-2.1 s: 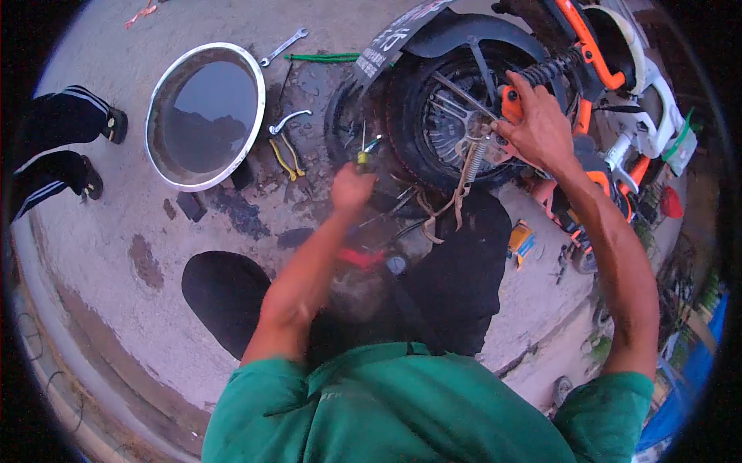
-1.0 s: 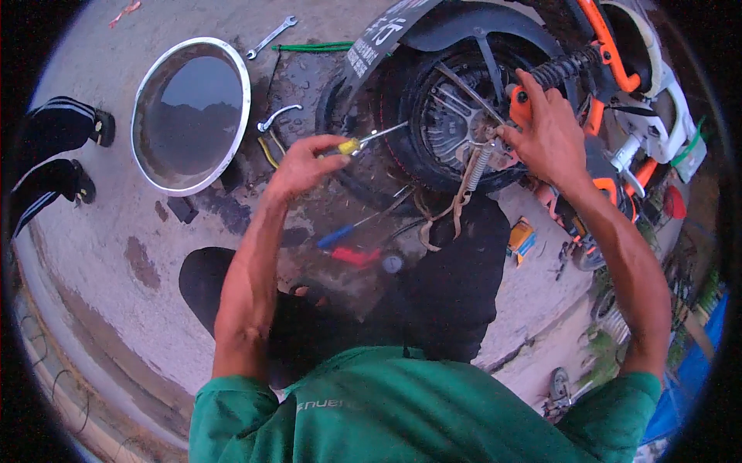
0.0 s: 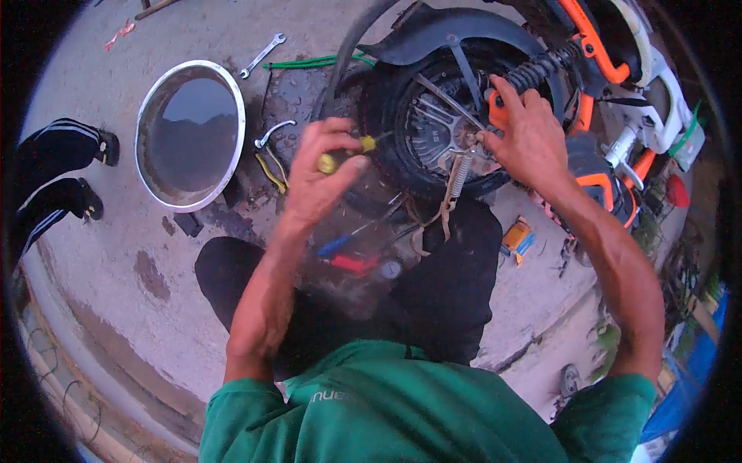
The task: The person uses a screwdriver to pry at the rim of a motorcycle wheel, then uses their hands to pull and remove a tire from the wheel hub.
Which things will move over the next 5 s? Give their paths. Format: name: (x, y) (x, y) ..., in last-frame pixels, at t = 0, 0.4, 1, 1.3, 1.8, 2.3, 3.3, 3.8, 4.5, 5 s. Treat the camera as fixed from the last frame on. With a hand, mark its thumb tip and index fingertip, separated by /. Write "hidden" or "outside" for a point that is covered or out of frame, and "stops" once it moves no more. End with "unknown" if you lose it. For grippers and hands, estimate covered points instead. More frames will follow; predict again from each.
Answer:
yellow and black screwdriver: (359, 147) (480, 176) (428, 180) (386, 184) (365, 195) (374, 203) hidden hidden (425, 198) (422, 168)
left hand: (361, 158)/(355, 142) (491, 182)/(490, 170) (494, 146)/(479, 160) (439, 176)/(423, 163) (354, 218)/(355, 199) (370, 211)/(368, 202) (412, 176)/(397, 196) (372, 200)/(375, 179) (416, 180)/(425, 189) (426, 153)/(445, 159)

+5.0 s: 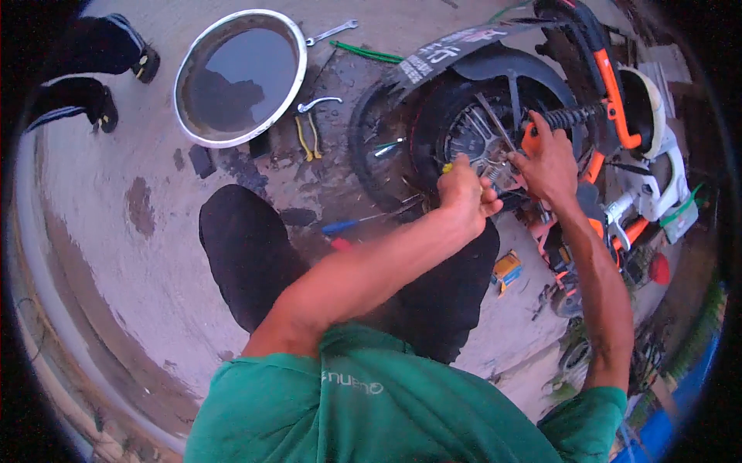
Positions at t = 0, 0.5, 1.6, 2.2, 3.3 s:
yellow and black screwdriver: (452, 170) (479, 148) (433, 210) (404, 173) (380, 173)
T-handle socket wrench with red band: (499, 127) (494, 116) (496, 130) (496, 130) (502, 181)
left hand: (460, 158)/(474, 168) (492, 127)/(519, 153) (435, 222)/(435, 230) (424, 174)/(413, 176) (377, 182)/(381, 166)

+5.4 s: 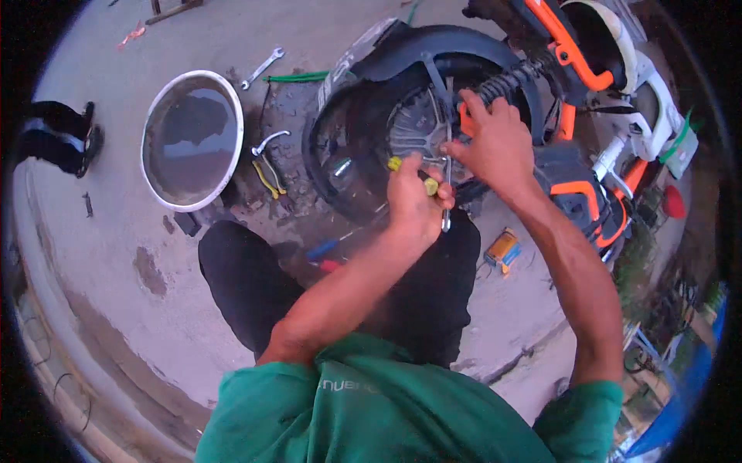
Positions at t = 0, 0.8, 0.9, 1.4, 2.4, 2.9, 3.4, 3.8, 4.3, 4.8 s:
yellow and black screwdriver: (412, 172) (398, 220) (477, 278) (299, 235) (333, 225) (467, 249) (460, 231) (433, 166) (378, 108) (361, 90)
T-handle socket wrench with red band: (449, 162) (454, 174) (458, 174) (456, 210) (481, 268) (488, 267) stops
scooter rear wheel with black tire: (427, 130) (427, 130) (427, 130) (427, 130) (427, 130) (427, 130) (432, 137) (439, 135) stops
black mud flap with white lettering: (354, 56) (354, 56) (354, 56) (354, 56) (354, 56) (354, 56) (354, 56) (354, 56) (354, 56) (312, 78)
left hand: (416, 154)/(423, 165) (421, 235)/(418, 252) (442, 282)/(429, 295) (316, 238)/(320, 246) (343, 245)/(339, 251) (419, 286)/(414, 239) (384, 164)/(373, 142) (387, 123)/(372, 113) (390, 123)/(377, 117) (391, 122)/(375, 120)
right hand: (457, 148)/(469, 94) (459, 149)/(477, 97) (455, 149)/(474, 96) (456, 172)/(465, 132) (486, 289)/(488, 285) (451, 263)/(439, 246) (455, 254)/(464, 228) (450, 190)/(450, 163) (390, 106)/(390, 92) (352, 80)/(356, 65)

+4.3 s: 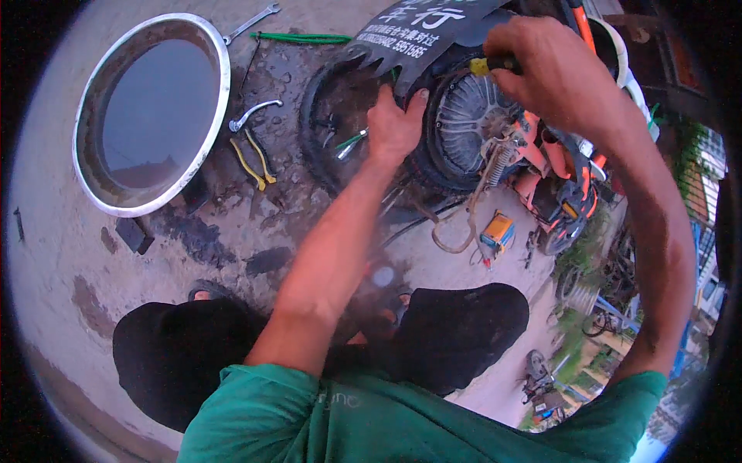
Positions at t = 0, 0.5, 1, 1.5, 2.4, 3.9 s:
yellow and black screwdriver: (480, 67) (441, 44) (473, 77) (499, 108) (523, 195) hidden
black mud flap with white lettering: (415, 32) (372, 15) (418, 22) (418, 22) (418, 22) (376, 4)
left hand: (423, 93)/(394, 87) (423, 92)/(393, 90) (423, 90)/(391, 81) (417, 85)/(395, 73) (409, 85)/(383, 81) (425, 92)/(399, 89)
right hand: (503, 68)/(501, 54) (441, 28)/(435, 15) (470, 74)/(467, 68) (513, 130)/(513, 103) (539, 227)/(546, 198) (435, 40)/(439, 27)

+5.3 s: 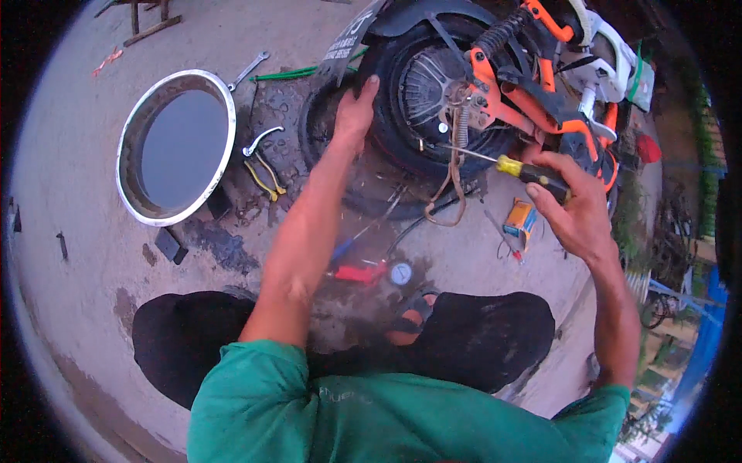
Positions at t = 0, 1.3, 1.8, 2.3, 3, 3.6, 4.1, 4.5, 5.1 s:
yellow and black screwdriver: (509, 166) hidden (454, 110) (537, 190) (447, 262) stops
scooter rear wheel with black tire: (441, 93) (438, 88) (445, 94) (435, 103) (429, 117) stops
left hand: (374, 81)/(361, 91) (394, 118)/(380, 113) (385, 116)/(368, 117) (395, 137)/(372, 121) (364, 132)/(376, 124) (376, 160)/(389, 161) (380, 163)/(388, 165) (380, 162)/(390, 165) (374, 143)/(381, 145)
right hand: (536, 189)/(540, 160) (363, 104)/(366, 101) (485, 125)/(476, 100) (547, 215)/(547, 195) (460, 180)/(459, 163) (451, 177)/(453, 164) (443, 167)/(443, 169) (435, 164)/(448, 171) (437, 171)/(442, 168)

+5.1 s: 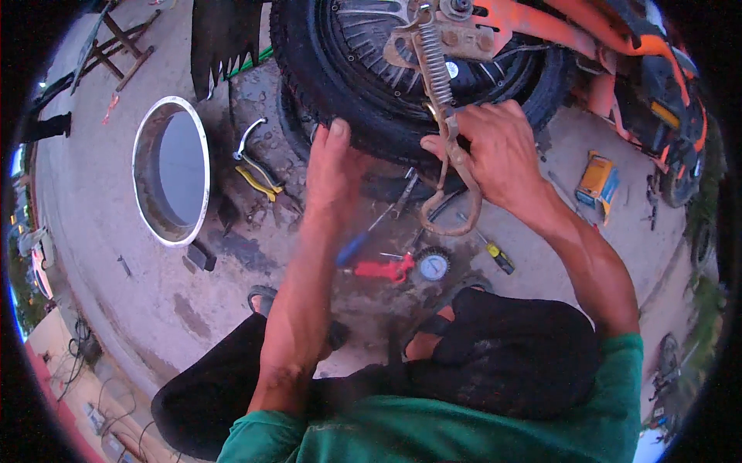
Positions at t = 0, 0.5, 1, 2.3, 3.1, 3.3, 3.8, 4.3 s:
left hand: (337, 120)/(362, 114) (344, 112)/(354, 114) (317, 123)/(290, 85) (371, 158)/(377, 113) (312, 69)/(317, 67) (319, 70)/(317, 68) (315, 69)/(319, 63) (309, 68)/(317, 69)
right hand: (437, 143)/(451, 133) (475, 128)/(481, 123) (469, 130)/(463, 121) (458, 133)/(453, 124) (534, 112)/(533, 105) (570, 91)/(573, 94) (564, 68)/(531, 58) (517, 77)/(491, 71)

